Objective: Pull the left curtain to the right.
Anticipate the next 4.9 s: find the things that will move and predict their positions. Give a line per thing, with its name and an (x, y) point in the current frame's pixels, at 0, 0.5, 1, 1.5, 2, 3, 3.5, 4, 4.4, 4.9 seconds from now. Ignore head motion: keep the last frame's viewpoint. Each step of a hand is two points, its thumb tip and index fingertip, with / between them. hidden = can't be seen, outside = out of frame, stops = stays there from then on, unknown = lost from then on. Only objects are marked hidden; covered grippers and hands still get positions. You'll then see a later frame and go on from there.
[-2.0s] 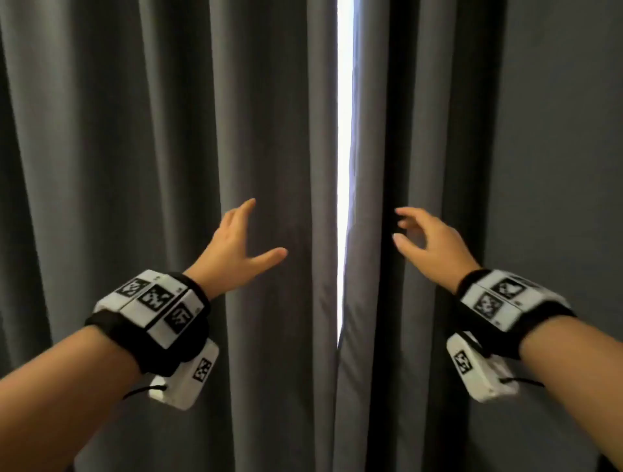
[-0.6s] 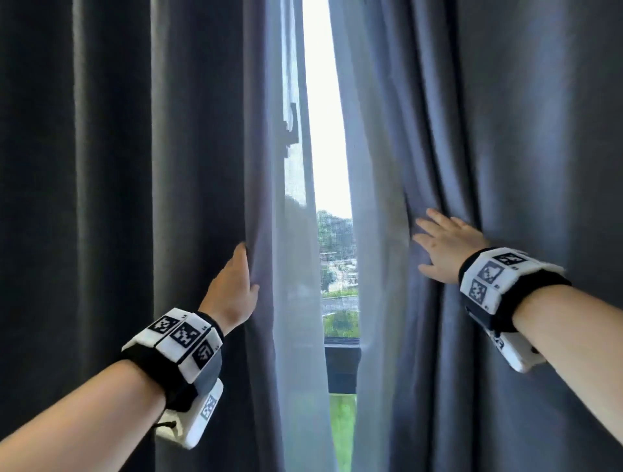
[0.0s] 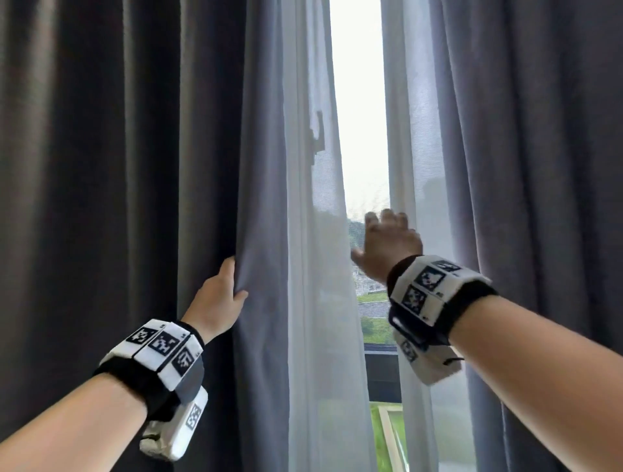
gray curtain with white sheer layer: (185, 234) (139, 228) (124, 245) (113, 264) (79, 265) outside outside outside outside outside
gray curtain with white sheer layer: (511, 234) (391, 234) (391, 234) (391, 234) hidden hidden hidden hidden hidden hidden
left hand: (244, 290)/(235, 263) (200, 288)/(193, 289) (262, 318)/(251, 315) (203, 312)/(205, 323) (106, 303)/(106, 310) outside outside outside outside outside
right hand: (353, 246)/(370, 216) (266, 225)/(313, 213) (182, 206)/(236, 199) (221, 213)/(266, 187) (151, 212)/(223, 201) outside outside/(54, 177) outside/(72, 201) outside outside

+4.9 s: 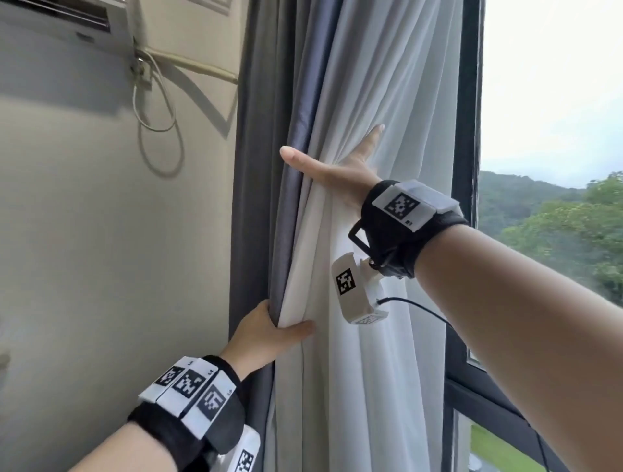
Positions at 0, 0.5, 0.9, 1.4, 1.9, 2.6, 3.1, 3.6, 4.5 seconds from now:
gray curtain with white sheer layer: (316, 234) (238, 233) (244, 230) (277, 213) (285, 221) (225, 211) (202, 211) (218, 211) (229, 210)
left hand: (316, 323)/(299, 304) (270, 304)/(274, 290) (282, 291)/(272, 263) (288, 276)/(269, 263) (286, 270)/(270, 262) (239, 259)/(235, 251) (221, 254)/(218, 248) (242, 258)/(235, 250) (246, 246)/(237, 243)
right hand: (271, 142)/(378, 121) (251, 166)/(337, 143) (248, 178)/(313, 156) (269, 192)/(314, 172) (305, 178)/(363, 171) (231, 180)/(280, 171) (212, 178)/(262, 171) (221, 181)/(269, 170) (244, 174)/(279, 163)

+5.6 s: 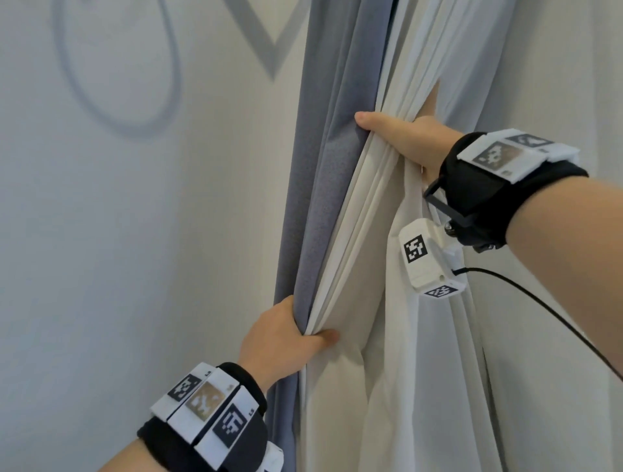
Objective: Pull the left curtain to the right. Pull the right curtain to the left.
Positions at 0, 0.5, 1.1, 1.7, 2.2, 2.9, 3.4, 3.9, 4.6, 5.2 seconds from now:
gray curtain with white sheer layer: (360, 234) (388, 245) outside hidden hidden hidden hidden hidden hidden hidden
left hand: (342, 330)/(315, 308) (347, 331)/(321, 326) (450, 400)/(392, 379) unknown
right hand: (353, 114)/(393, 123) (359, 127)/(385, 129) (450, 98)/(527, 81) outside unknown

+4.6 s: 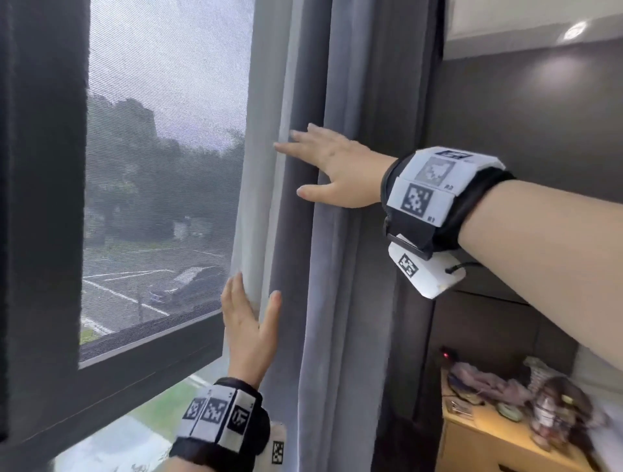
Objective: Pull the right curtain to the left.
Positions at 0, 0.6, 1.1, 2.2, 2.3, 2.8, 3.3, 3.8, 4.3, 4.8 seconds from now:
gray curtain with white sheer layer: (321, 243) (358, 228) (363, 218) (365, 218) (368, 221) (376, 224) (380, 224) (375, 237) (391, 232) (421, 223)
left hand: (274, 295)/(240, 270) (334, 317)/(307, 271) (318, 314)/(329, 281) (349, 248)/(335, 230) (371, 267)/(354, 235) (408, 294)/(393, 238) (319, 240)/(300, 237) (394, 285)/(366, 254) (411, 283)/(398, 249) (445, 274)/(434, 244)
right hand: (299, 188)/(274, 141) (286, 190)/(258, 164) (341, 222)/(314, 182) (392, 205)/(345, 168) (397, 202)/(344, 160) (392, 205)/(365, 192) (412, 207)/(392, 197) (403, 192)/(343, 171) (419, 230)/(389, 194) (450, 232)/(419, 199)

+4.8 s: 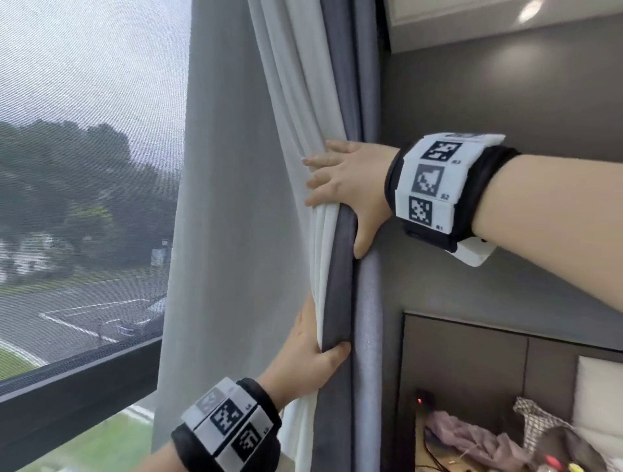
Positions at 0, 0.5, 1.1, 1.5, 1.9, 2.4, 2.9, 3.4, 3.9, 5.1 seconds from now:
gray curtain with white sheer layer: (297, 243) (328, 239) (340, 230) (330, 225) (338, 231) (361, 229) (375, 225) (375, 233) (362, 235) (374, 235)
left hand: (351, 341)/(337, 280) (376, 328)/(379, 294) (392, 287)/(367, 249) (302, 241)/(269, 213) (317, 266)/(287, 253) (381, 270)/(361, 245) (408, 270)/(382, 244) (354, 257)/(347, 256) (345, 271)/(331, 261) (388, 267)/(380, 251)
right hand: (352, 259)/(302, 198) (370, 246)/(302, 210) (399, 238)/(377, 215) (388, 241)/(366, 219) (379, 242)/(360, 219) (377, 244)/(348, 205) (379, 245)/(364, 226) (388, 243)/(381, 227) (379, 243)/(364, 225) (380, 240)/(362, 223)

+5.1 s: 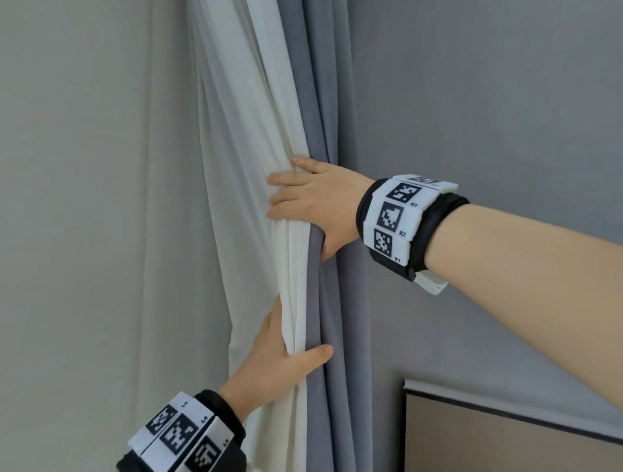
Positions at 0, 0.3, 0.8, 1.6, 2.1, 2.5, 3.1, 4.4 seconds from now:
gray curtain with white sheer layer: (297, 243) (331, 235) (349, 233) (347, 224) (339, 233) (344, 242) (350, 242) (346, 229)
left hand: (335, 348)/(313, 291) (368, 338)/(347, 302) (382, 310)/(367, 278) (324, 257)/(298, 238) (337, 277)/(298, 260) (367, 280)/(336, 254) (374, 267)/(335, 254) (367, 268)/(340, 244)
right hand: (316, 259)/(266, 210) (339, 254)/(274, 218) (366, 249)/(331, 216) (366, 242)/(341, 226) (371, 242)/(335, 206) (364, 244)/(325, 220) (376, 241)/(347, 220) (343, 199)/(365, 178)

